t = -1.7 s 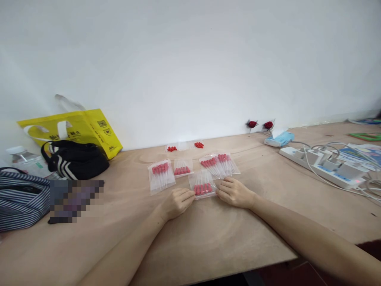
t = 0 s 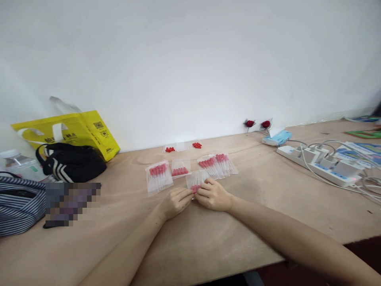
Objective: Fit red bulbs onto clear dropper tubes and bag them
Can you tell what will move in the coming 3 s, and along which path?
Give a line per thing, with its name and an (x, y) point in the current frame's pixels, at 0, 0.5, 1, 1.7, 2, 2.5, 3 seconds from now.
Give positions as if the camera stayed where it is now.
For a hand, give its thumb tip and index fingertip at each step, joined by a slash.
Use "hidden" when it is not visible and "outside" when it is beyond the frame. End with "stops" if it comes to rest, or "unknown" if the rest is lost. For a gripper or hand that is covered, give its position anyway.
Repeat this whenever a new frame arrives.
clear bag of red-bulb droppers: (197, 184) (197, 185) (199, 184) (192, 162) (189, 166) stops
left hand: (192, 197)/(196, 198) (191, 197)/(195, 199) (191, 198)/(188, 202) (189, 194)/(192, 189) (189, 194)/(193, 189) (187, 192)/(190, 186) (194, 177)/(195, 169)
right hand: (196, 197)/(200, 199) (206, 192)/(209, 195) (212, 192)/(215, 194) (203, 161)/(204, 164) (201, 166)/(203, 168) (207, 156)/(209, 156) (220, 148)/(225, 150)

